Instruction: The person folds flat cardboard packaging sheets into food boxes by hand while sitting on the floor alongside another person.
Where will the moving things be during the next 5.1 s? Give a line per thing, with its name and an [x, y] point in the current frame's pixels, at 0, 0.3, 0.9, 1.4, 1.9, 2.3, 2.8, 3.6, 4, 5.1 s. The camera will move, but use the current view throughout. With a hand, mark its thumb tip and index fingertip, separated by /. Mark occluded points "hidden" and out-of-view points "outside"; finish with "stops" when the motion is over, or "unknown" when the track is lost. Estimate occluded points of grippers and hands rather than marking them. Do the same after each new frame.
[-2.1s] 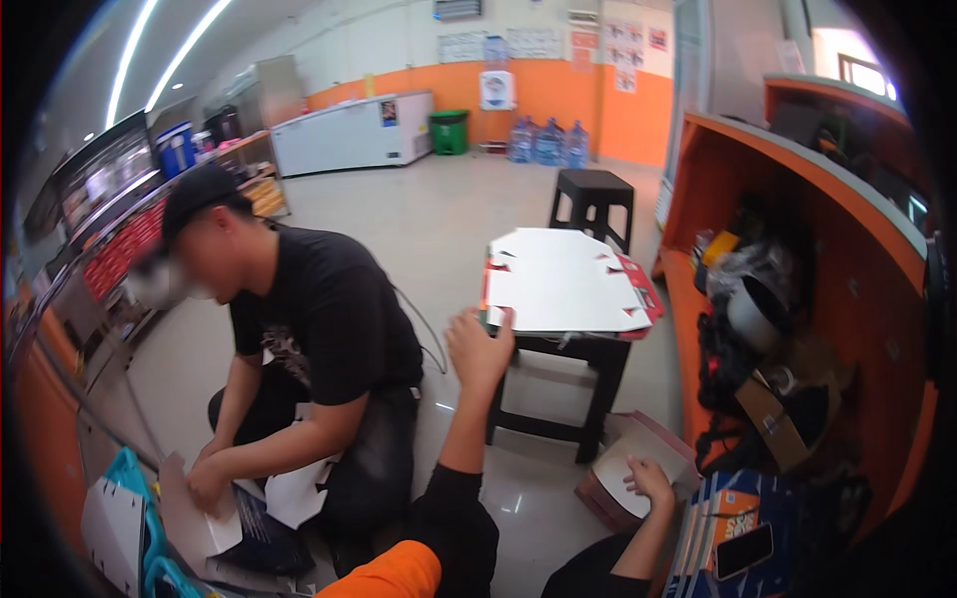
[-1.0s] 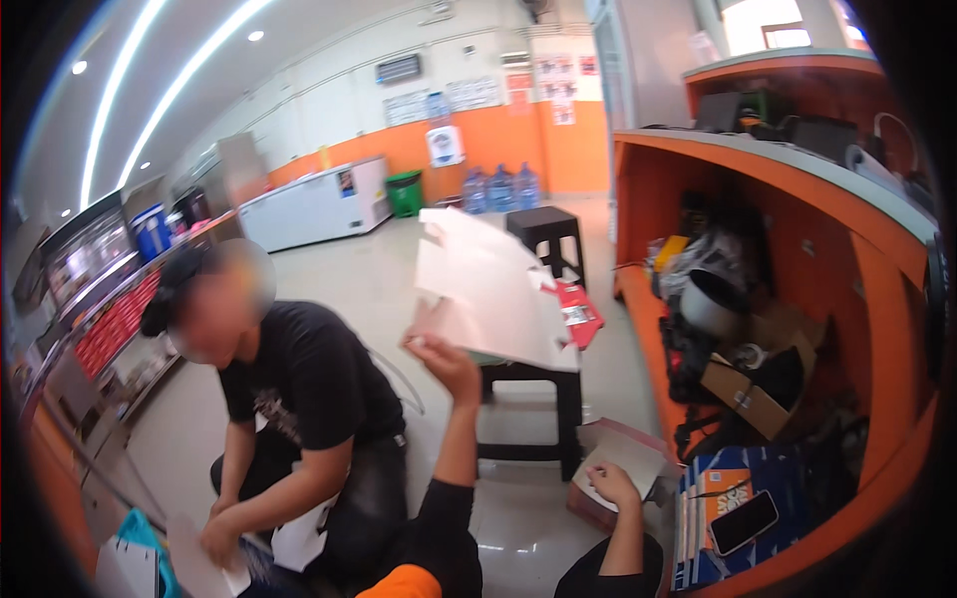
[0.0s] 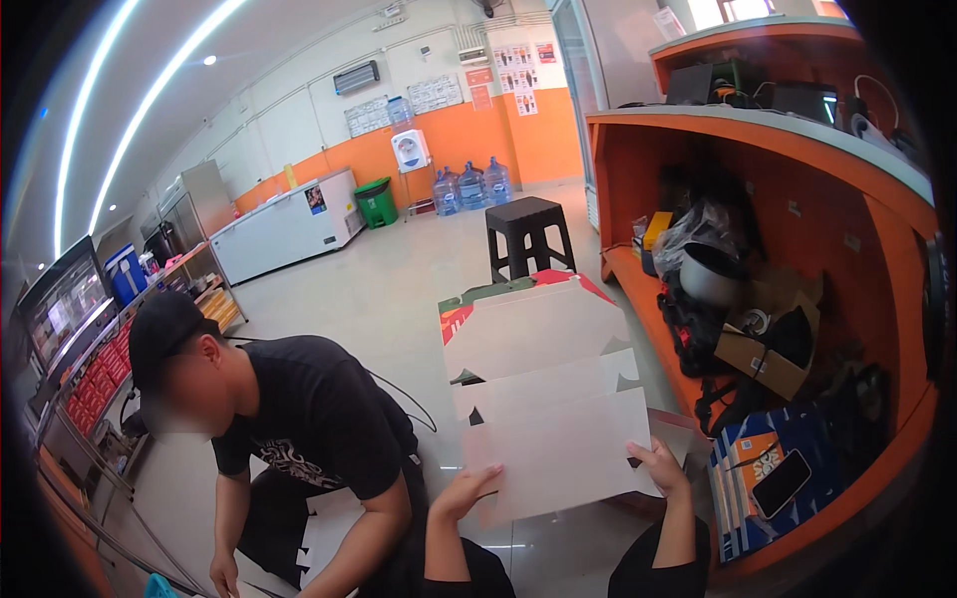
red and green cardboard food box with white inside: [550, 401] [535, 391] [553, 411] [569, 414] [543, 424] [547, 433] [570, 445] [550, 429] [546, 427] [529, 404]
left hand: [497, 464]/[504, 458] [513, 452]/[492, 432] [519, 451]/[506, 441] [503, 441]/[495, 444] [596, 473]/[587, 462] [590, 474]/[584, 469] [569, 464]/[577, 451] [575, 468]/[575, 445] [596, 471]/[597, 460] [606, 470]/[608, 459]
right hand: [627, 443]/[621, 432] [617, 432]/[594, 428] [585, 460]/[583, 454] [605, 473]/[607, 481] [602, 463]/[601, 472] [598, 462]/[607, 479] [633, 478]/[636, 451] [604, 497]/[602, 478] [609, 482]/[614, 466] [613, 463]/[627, 455]

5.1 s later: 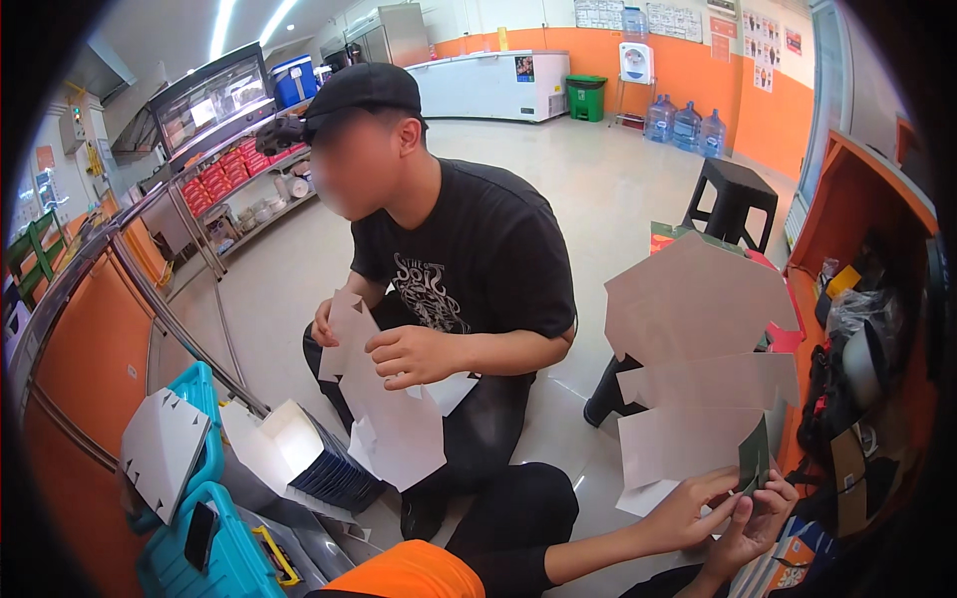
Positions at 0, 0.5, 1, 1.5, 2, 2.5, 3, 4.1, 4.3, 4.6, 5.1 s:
red and green cardboard food box with white inside: [703, 381] [717, 393] [734, 506] [734, 520] [717, 508] [712, 506] [707, 506] [685, 519] [679, 510] [670, 516] [680, 517]
left hand: [734, 497]/[739, 486] [725, 503]/[730, 488] [673, 545]/[684, 533] [668, 535]/[670, 530] [688, 536]/[680, 534] [687, 534]/[686, 528] [688, 538]/[685, 533] [690, 508]/[699, 490] [696, 480]/[694, 461] [692, 484]/[695, 461] [694, 479]/[693, 451]
right hand: [744, 494]/[753, 493] [773, 512]/[764, 485] [769, 533]/[802, 501] [731, 530]/[765, 507] [716, 531]/[748, 514] [703, 532]/[733, 520] [695, 540]/[724, 526] [674, 540]/[718, 498] [652, 546]/[705, 497] [667, 541]/[707, 505] [687, 519]/[706, 501]

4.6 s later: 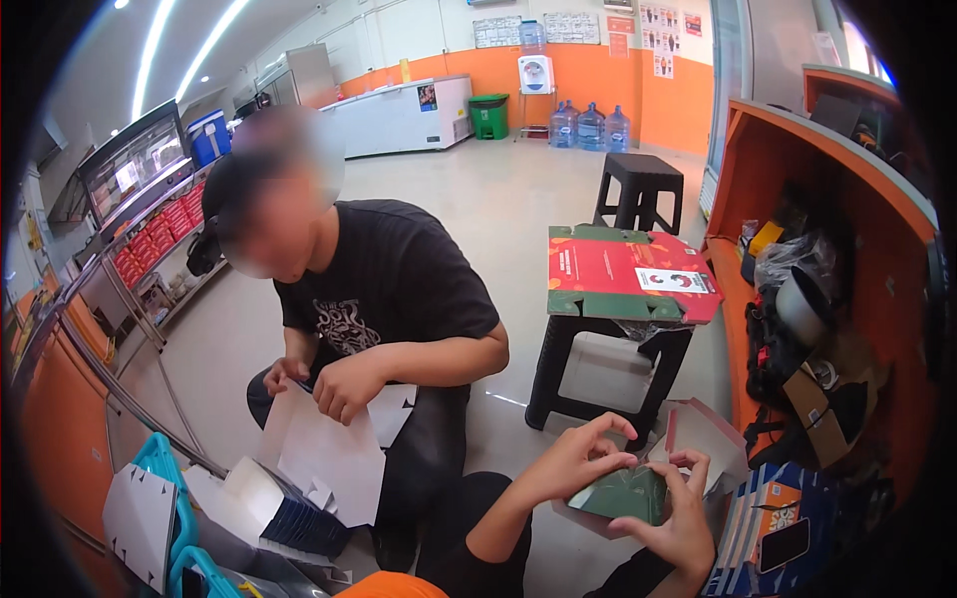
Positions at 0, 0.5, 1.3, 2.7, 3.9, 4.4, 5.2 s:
red and green cardboard food box with white inside: [621, 490] [631, 489] [677, 415] [697, 454] [682, 431] [680, 427] [674, 433]
left hand: [634, 456]/[631, 434] [634, 451]/[627, 426] [606, 406]/[561, 376] [660, 496]/[674, 406] [647, 469]/[665, 403] [641, 460]/[651, 394] [626, 447]/[629, 384]
right hand: [625, 514]/[656, 472] [639, 489]/[654, 469] [676, 523]/[703, 480] [681, 468]/[682, 456] [702, 454]/[715, 433] [683, 446]/[695, 427] [652, 443]/[667, 426]

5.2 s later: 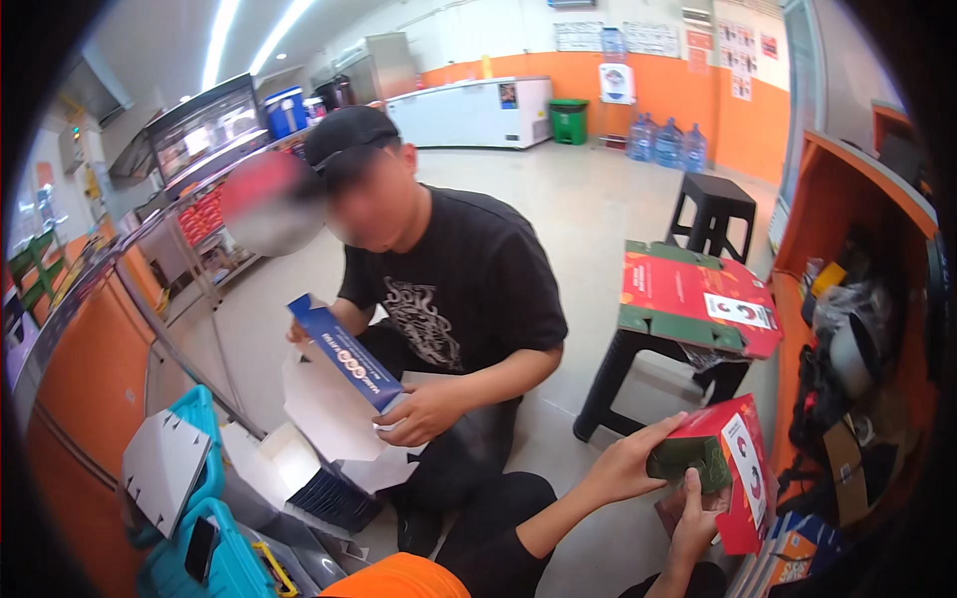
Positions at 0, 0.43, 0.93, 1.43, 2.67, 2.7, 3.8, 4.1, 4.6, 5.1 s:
red and green cardboard food box with white inside: [715, 463] [681, 446] [671, 461] [676, 463] [670, 472] [672, 473] [694, 488] [687, 479] [732, 483] [725, 482]
left hand: [667, 470]/[682, 407] [637, 468]/[649, 407] [640, 482]/[643, 423] [643, 476]/[649, 428] [645, 476]/[647, 438] [646, 476]/[648, 439] [650, 484]/[657, 429] [648, 484]/[651, 435] [699, 463]/[689, 478] [688, 464]/[697, 452]
right hand: [692, 470]/[709, 455] [680, 454]/[687, 441] [666, 458]/[674, 446] [670, 465]/[677, 450] [670, 472]/[675, 459] [671, 473]/[676, 460] [658, 470]/[669, 462] [666, 478]/[671, 472] [717, 531]/[752, 514] [712, 538]/[745, 520]

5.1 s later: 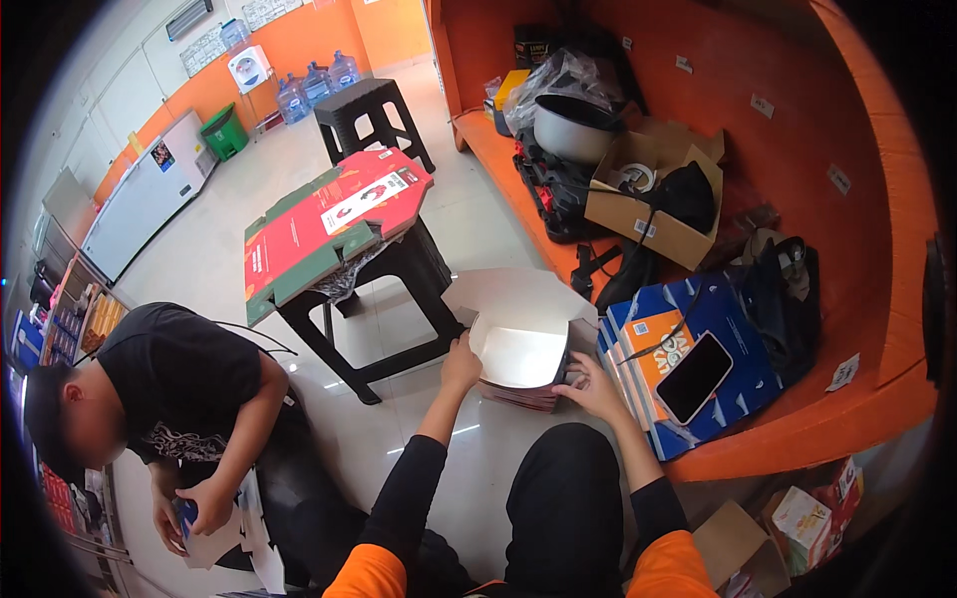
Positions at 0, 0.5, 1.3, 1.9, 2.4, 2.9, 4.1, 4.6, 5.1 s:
red and green cardboard food box with white inside: [519, 335] [518, 339] [509, 336] [510, 341] [511, 344] [507, 340] [520, 353] stops
left hand: [470, 349]/[470, 332] [475, 343]/[470, 334] [567, 349]/[549, 346] [557, 350]/[550, 352] [558, 354]/[554, 356] [561, 354]/[555, 354] [484, 367]/[479, 357] [481, 332]/[481, 353] [477, 340]/[475, 347]
right hand: [554, 390]/[575, 346] [553, 392]/[566, 372] [550, 400]/[555, 384] [551, 405]/[566, 364] [547, 405]/[562, 356] [546, 409]/[560, 357] [576, 331]/[580, 335] [577, 335]/[580, 337] [571, 339]/[575, 344]

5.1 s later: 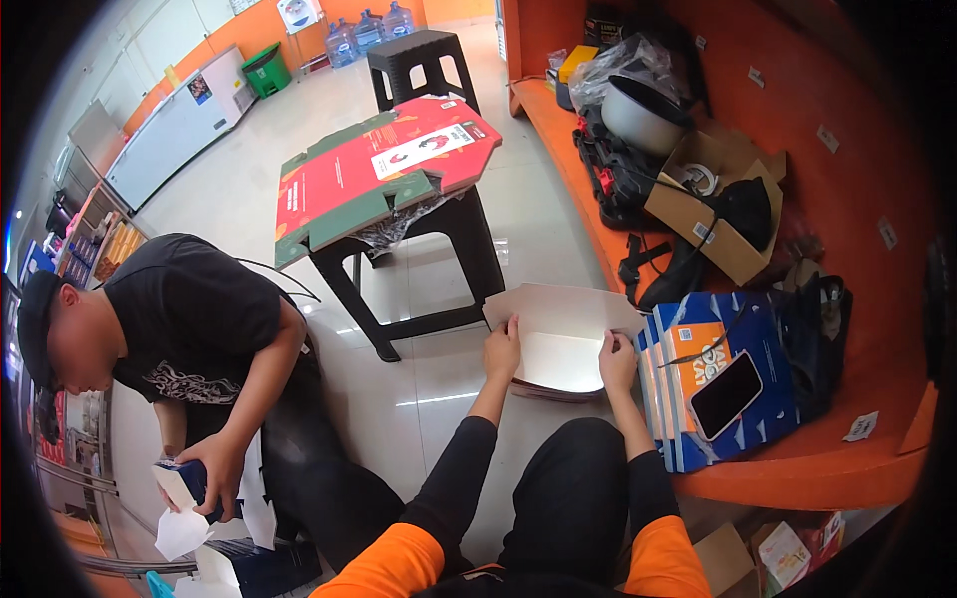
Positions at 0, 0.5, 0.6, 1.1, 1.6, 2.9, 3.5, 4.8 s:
left hand: [513, 313]/[508, 320] [511, 316]/[507, 324] [511, 317]/[507, 325] [513, 312]/[507, 320] [474, 326]/[458, 333] [310, 283]/[294, 247] [299, 286]/[293, 250] [298, 287]/[296, 257]
right hand: [608, 328]/[610, 334] [607, 330]/[609, 331] [608, 331]/[609, 331] [608, 327]/[610, 327] [607, 343]/[613, 343] [312, 264]/[306, 226] [306, 262]/[307, 223] unknown

